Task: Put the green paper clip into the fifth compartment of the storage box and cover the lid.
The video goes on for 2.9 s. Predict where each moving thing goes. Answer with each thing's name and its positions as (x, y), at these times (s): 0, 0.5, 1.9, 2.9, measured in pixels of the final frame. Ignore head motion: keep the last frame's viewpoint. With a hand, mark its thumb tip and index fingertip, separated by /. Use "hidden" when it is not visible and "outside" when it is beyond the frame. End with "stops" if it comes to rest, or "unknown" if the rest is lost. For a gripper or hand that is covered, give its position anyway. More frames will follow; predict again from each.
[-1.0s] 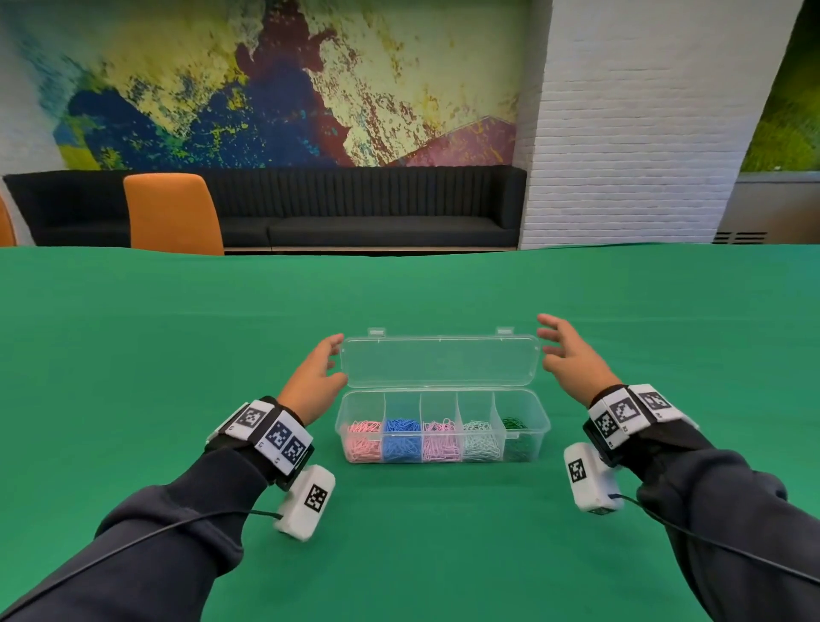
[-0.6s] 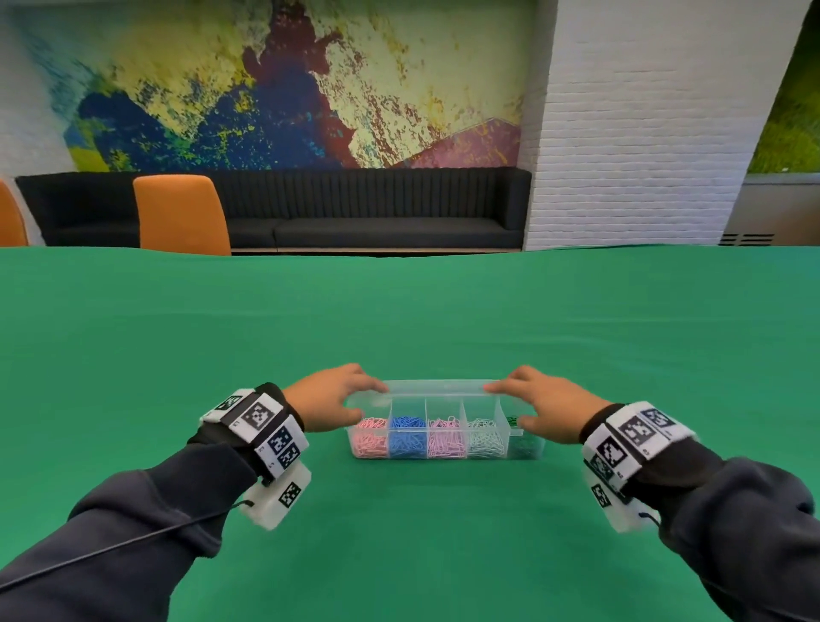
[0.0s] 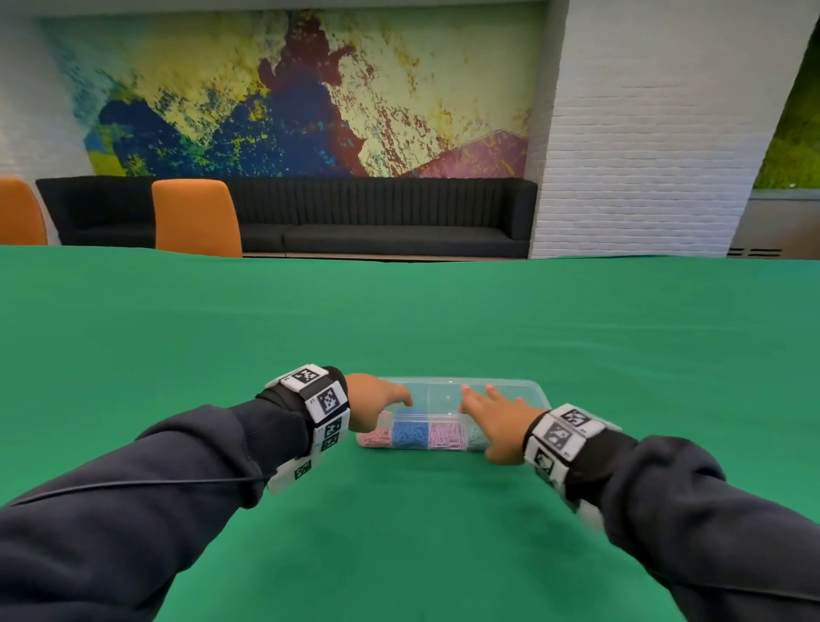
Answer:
left hand: (363, 408)/(408, 402) (385, 424)/(411, 394) (384, 427)/(388, 433) (373, 396)/(419, 386)
right hand: (499, 444)/(459, 400) (476, 457)/(422, 406) (482, 444)/(423, 403) (517, 434)/(461, 382)

